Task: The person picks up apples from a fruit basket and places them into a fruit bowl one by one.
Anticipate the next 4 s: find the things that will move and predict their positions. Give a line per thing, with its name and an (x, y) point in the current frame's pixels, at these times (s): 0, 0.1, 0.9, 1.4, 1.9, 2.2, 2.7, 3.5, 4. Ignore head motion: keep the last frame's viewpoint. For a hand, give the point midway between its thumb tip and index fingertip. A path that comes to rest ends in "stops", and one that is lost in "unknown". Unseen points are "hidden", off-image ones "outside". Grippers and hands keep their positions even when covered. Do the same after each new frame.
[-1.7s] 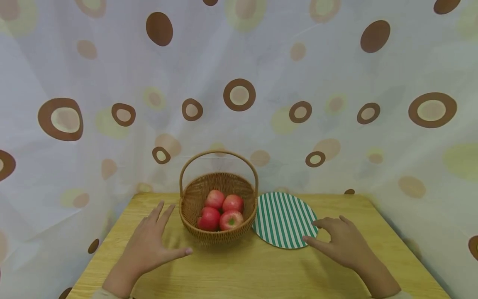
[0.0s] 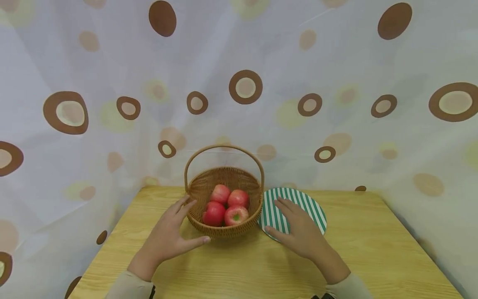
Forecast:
wicker basket with handle: (225, 202) (225, 202) (225, 202) (224, 201) (225, 201) (225, 200) (225, 201) (224, 205) (220, 212)
red apple: (237, 217) (237, 217) (237, 217) (237, 215) (237, 215) (237, 216) (238, 217) (237, 222) (234, 229)
left hand: (210, 215) (211, 215) (217, 211) (221, 211) (223, 210) (224, 211) (222, 211) (219, 216) (214, 222)
right hand: (274, 211) (271, 210) (253, 209) (245, 210) (243, 211) (242, 211) (243, 213) (244, 217) (240, 223)

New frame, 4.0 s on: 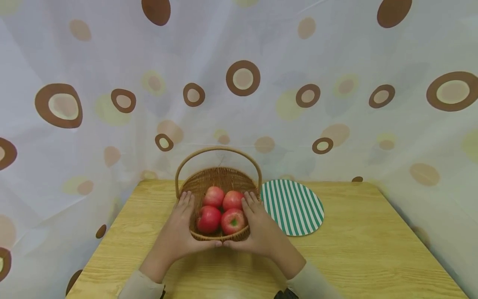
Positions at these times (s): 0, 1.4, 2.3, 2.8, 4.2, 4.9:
wicker basket with handle: (219, 205) (209, 226) (205, 234) stops
red apple: (233, 222) (226, 244) (223, 253) stops
left hand: (213, 215) (201, 238) (196, 248) (195, 248) (201, 244) (218, 247)
right hand: (239, 215) (232, 239) (229, 250) (230, 248) (237, 249) (245, 248)

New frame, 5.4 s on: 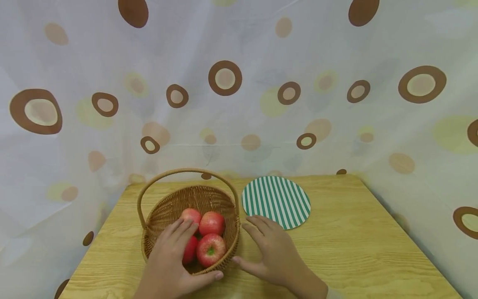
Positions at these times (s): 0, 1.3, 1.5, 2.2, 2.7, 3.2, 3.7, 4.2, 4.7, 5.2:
left hand: (217, 243) (263, 247) (274, 252) (295, 251) (296, 245) (292, 233) (292, 228) (288, 217) (283, 216) (282, 214)
right hand: (243, 237) (272, 224) (277, 224) (287, 222) (288, 221) (288, 218) stops

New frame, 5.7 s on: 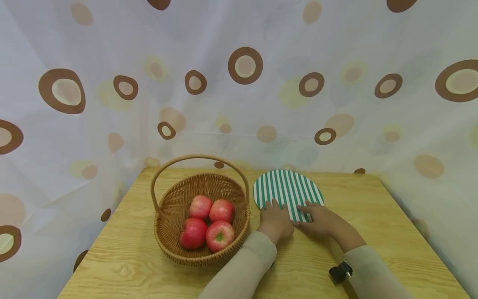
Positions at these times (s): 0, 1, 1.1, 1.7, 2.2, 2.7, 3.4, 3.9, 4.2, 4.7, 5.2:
green and white striped round plate: (288, 197) (289, 202) (289, 202) (290, 206) (291, 211) (292, 216) (293, 222) (294, 227) (294, 230) (293, 233) (294, 235)
left hand: (293, 210) (294, 216) (294, 217) (294, 221) (296, 227) (297, 232) (298, 242) (299, 247) (300, 252) unknown
right hand: (298, 212) (298, 219) (298, 219) (299, 225) unknown

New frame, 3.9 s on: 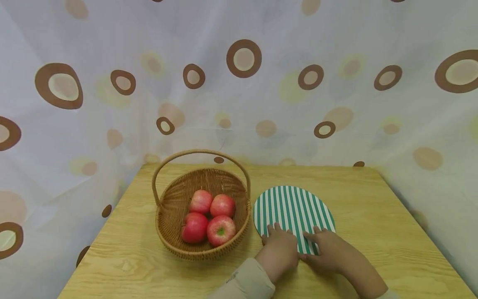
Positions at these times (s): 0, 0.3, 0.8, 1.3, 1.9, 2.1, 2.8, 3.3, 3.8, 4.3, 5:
right hand: (303, 242) (303, 245) (304, 249) (304, 251) (304, 251) (306, 251) (300, 236) (293, 234) (291, 233) (289, 232) (279, 231)

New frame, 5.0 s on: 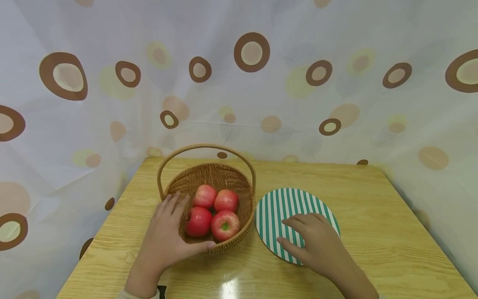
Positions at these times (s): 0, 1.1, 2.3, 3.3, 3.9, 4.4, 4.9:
right hand: (284, 228) (272, 227) (261, 218) (233, 214) (225, 219) (224, 224) (224, 228)

